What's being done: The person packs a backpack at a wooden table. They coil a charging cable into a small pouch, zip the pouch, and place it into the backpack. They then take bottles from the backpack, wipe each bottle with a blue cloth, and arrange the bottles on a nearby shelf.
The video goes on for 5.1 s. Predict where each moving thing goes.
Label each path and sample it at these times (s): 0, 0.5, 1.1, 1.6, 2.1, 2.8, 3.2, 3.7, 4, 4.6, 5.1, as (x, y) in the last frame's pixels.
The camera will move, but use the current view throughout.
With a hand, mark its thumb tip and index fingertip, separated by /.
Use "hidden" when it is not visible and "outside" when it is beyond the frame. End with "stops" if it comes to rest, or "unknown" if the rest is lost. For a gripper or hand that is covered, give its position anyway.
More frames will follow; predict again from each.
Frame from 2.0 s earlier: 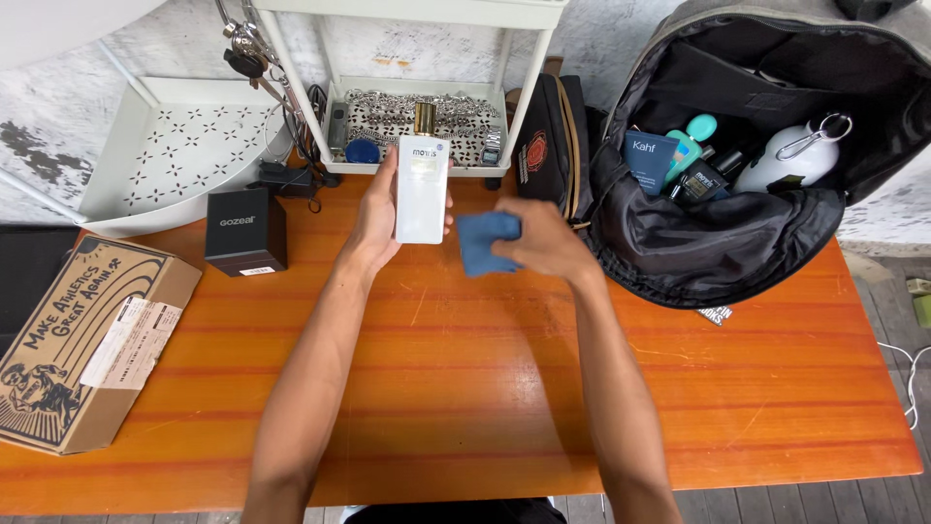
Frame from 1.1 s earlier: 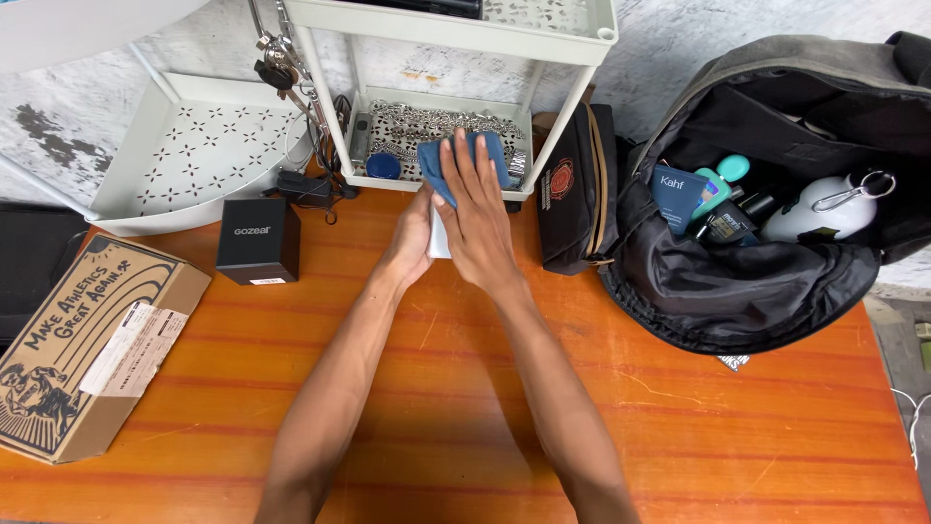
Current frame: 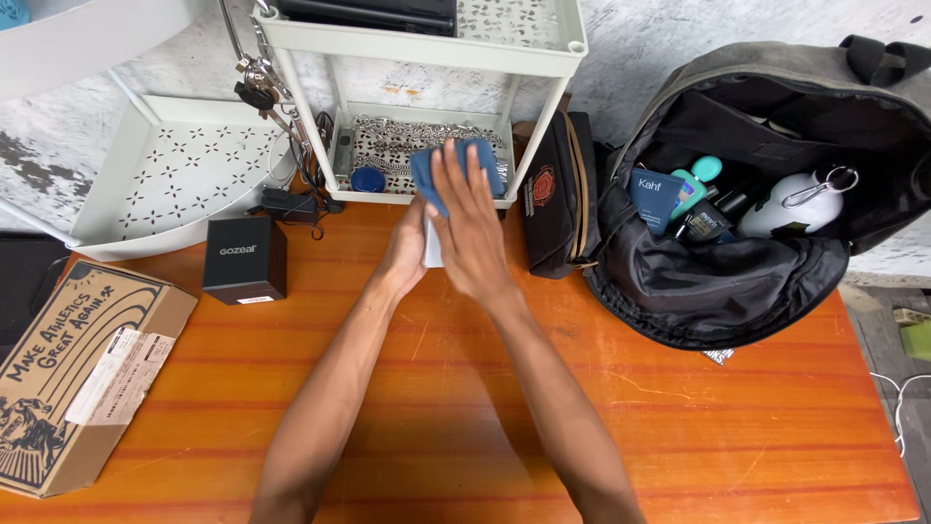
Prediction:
white perfume bottle with gold cap: (433, 230) (439, 221) (445, 220) (443, 222) (435, 224) (442, 222) (435, 213) (437, 217) (428, 185) (419, 203) (438, 217)
blue cloth: (455, 172) (463, 145) (477, 162) (459, 167) (457, 184) (464, 183) (442, 200) (448, 196) (434, 232) (432, 192) (449, 177)
left hand: (418, 190)/(445, 178) (417, 188)/(446, 178) (431, 194)/(465, 191) (432, 192)/(440, 188) (424, 190)/(438, 172) (403, 175)/(445, 169) (386, 179)/(441, 170) (393, 178)/(440, 164) (375, 171)/(413, 145) (392, 189)/(426, 178) (417, 187)/(438, 171)
right hand: (432, 207)/(436, 158) (445, 175)/(453, 124) (462, 194)/(472, 147) (455, 204)/(453, 164) (445, 220)/(444, 179) (446, 220)/(442, 181) (430, 236)/(422, 196) (432, 234)/(426, 197) (418, 262)/(409, 228) (424, 224)/(414, 193) (444, 215)/(433, 185)

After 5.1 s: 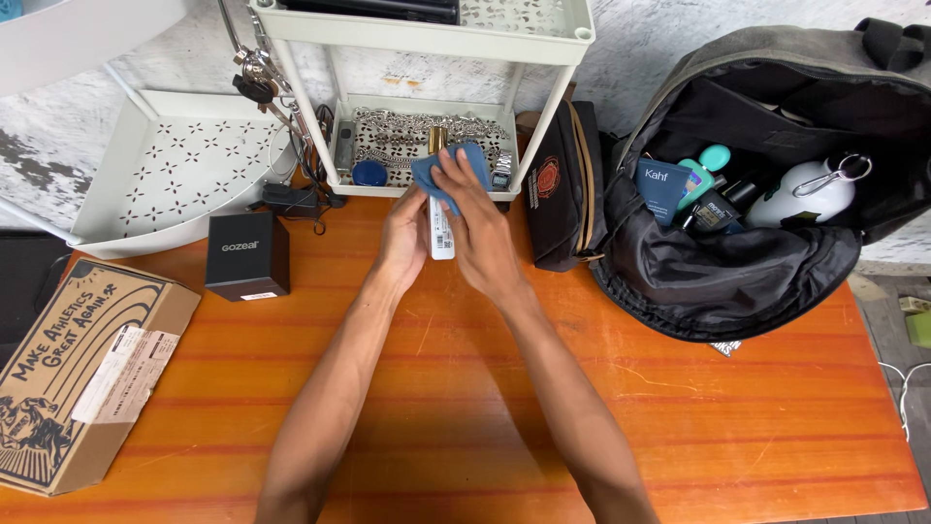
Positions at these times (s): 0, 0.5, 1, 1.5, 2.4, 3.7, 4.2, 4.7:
white perfume bottle with gold cap: (439, 213) (446, 212) (454, 214) (447, 215) (424, 191) (384, 218) (410, 226) (408, 219)
blue cloth: (451, 172) (459, 165) (463, 164) (453, 182) (455, 251) (420, 259) (437, 260) (425, 186)
left hand: (418, 182)/(439, 166) (430, 186)/(443, 167) (438, 191)/(452, 172) (431, 189)/(446, 171) (412, 176)/(404, 161) (368, 208)/(359, 187) (400, 216)/(390, 188) (397, 203)/(393, 195)
right hand: (447, 210)/(435, 180) (459, 203)/(448, 171) (465, 197)/(453, 170) (460, 209)/(446, 184) (463, 262)/(452, 238) (426, 278)/(415, 246) (442, 282)/(435, 245) (428, 206)/(424, 171)

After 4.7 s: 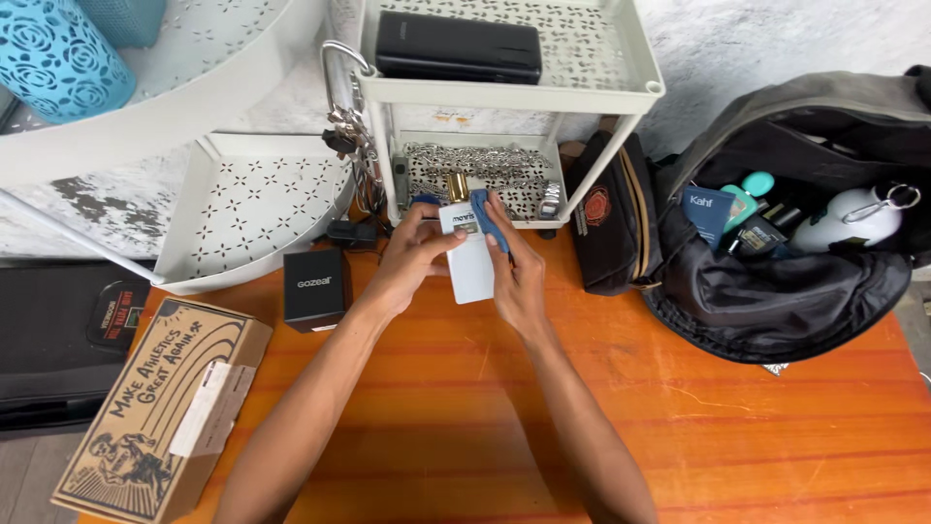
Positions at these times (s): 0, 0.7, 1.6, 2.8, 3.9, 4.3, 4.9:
white perfume bottle with gold cap: (467, 247) (399, 234) outside outside outside outside outside
blue cloth: (487, 218) (432, 259) outside hidden outside hidden hidden
left hand: (459, 233)/(452, 223) (387, 218)/(389, 185) outside outside outside outside outside
right hand: (490, 237)/(487, 204) (412, 306)/(405, 252) outside unknown

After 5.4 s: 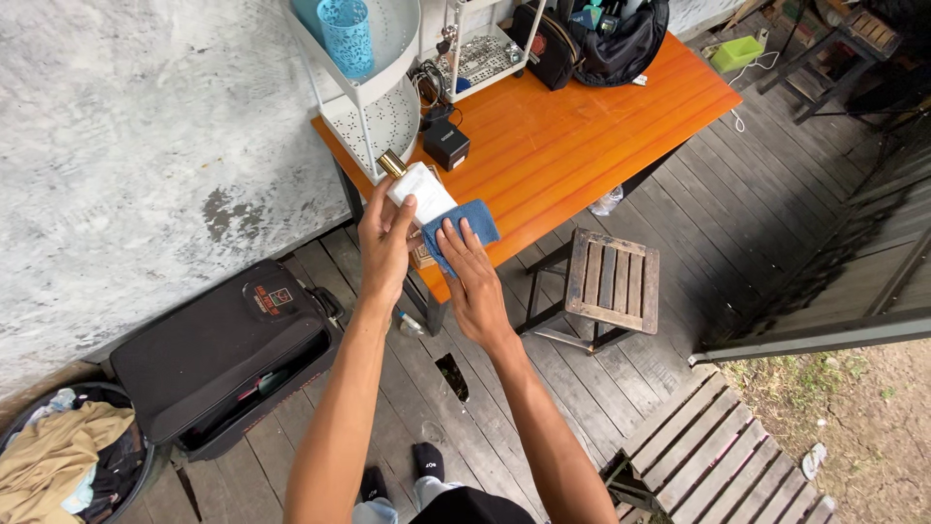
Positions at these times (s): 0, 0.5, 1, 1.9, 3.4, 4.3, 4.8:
white perfume bottle with gold cap: (423, 199) (500, 201) (502, 207) (541, 221) (482, 152) (480, 64) (444, 78)
blue cloth: (460, 231) (532, 210) (530, 217) (574, 230) (501, 137) (504, 78) (470, 78)
left hand: (411, 200)/(399, 177) (497, 203)/(486, 182) (499, 204)/(488, 185) (536, 217)/(527, 196) (478, 135)/(480, 131) (470, 53)/(464, 53) (433, 69)/(428, 74)
right hand: (447, 264)/(439, 227) (515, 238)/(512, 200) (523, 243)/(518, 207) (560, 253)/(556, 219) (497, 164)/(490, 129) (509, 105)/(496, 81) (479, 99)/(464, 86)

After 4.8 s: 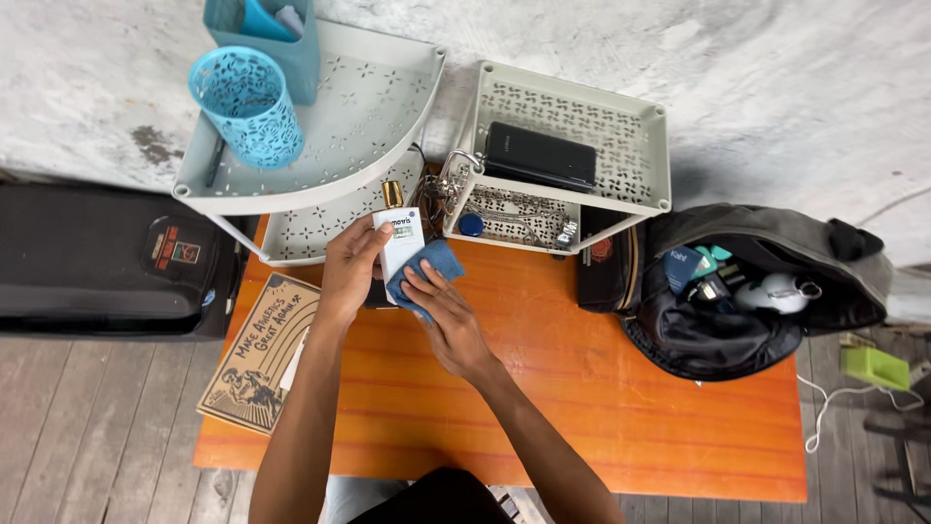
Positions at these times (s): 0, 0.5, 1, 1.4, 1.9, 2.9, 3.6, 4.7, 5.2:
white perfume bottle with gold cap: (402, 243) (400, 273) (443, 304) (487, 330) (493, 319) (348, 246) (296, 174) (308, 176) (308, 176)
blue cloth: (425, 275) (424, 271) (472, 323) (521, 338) (542, 348) (392, 289) (343, 202) (471, 321) (587, 379)
left hand: (386, 228)/(392, 219) (394, 261)/(400, 248) (444, 308)/(444, 295) (492, 337)/(493, 322) (498, 334)/(497, 307) (350, 277)/(337, 252) (300, 179)/(288, 165) (469, 315)/(452, 284) (584, 349)/(576, 339)
right hand: (417, 309)/(403, 284) (419, 301)/(405, 283) (462, 351)/(456, 332) (509, 361)/(506, 345) (557, 339)/(556, 315) (370, 268)/(370, 251) (319, 182)/(324, 159) (471, 308)/(467, 275) (591, 364)/(593, 337)

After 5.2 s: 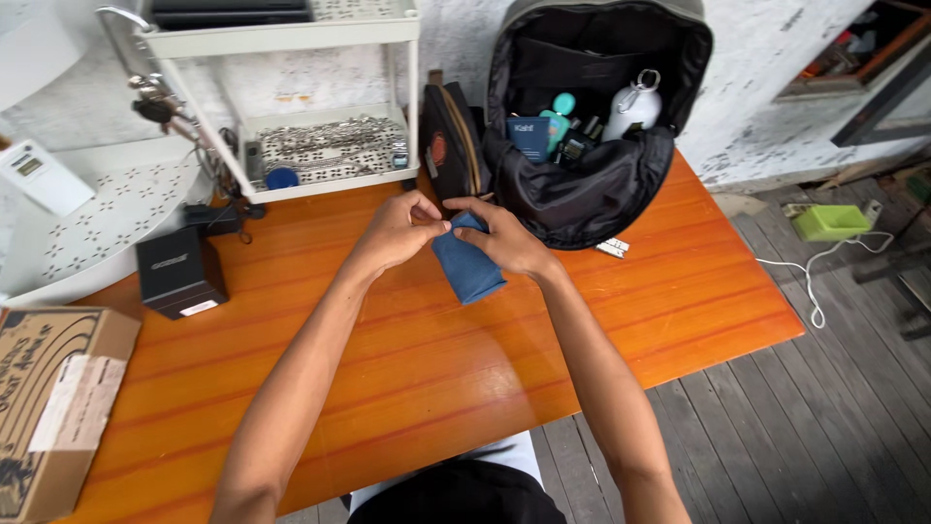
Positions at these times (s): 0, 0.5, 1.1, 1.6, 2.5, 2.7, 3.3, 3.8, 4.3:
blue cloth: (467, 261) (539, 236) (517, 216) (580, 206) (566, 215) (570, 215) (571, 204) (593, 187) (523, 215)
black perfume bottle: (575, 148) (575, 148) (575, 148) (575, 148) (577, 140) (577, 140) (570, 139) (577, 128) (453, 199)
left hand: (447, 226)/(436, 221) (461, 176)/(456, 175) (457, 155)/(442, 143) (546, 190)/(543, 173) (542, 177)/(497, 133) (540, 161)/(492, 114) (537, 162)/(497, 108) (543, 176)/(529, 113) (465, 188)/(461, 161)
right hand: (455, 234)/(444, 203) (508, 208)/(511, 197) (487, 176)/(487, 154) (569, 163)/(576, 143) (546, 190)/(566, 160) (548, 186)/(568, 159) (561, 156)/(590, 135) (570, 136)/(598, 104) (502, 151)/(497, 147)

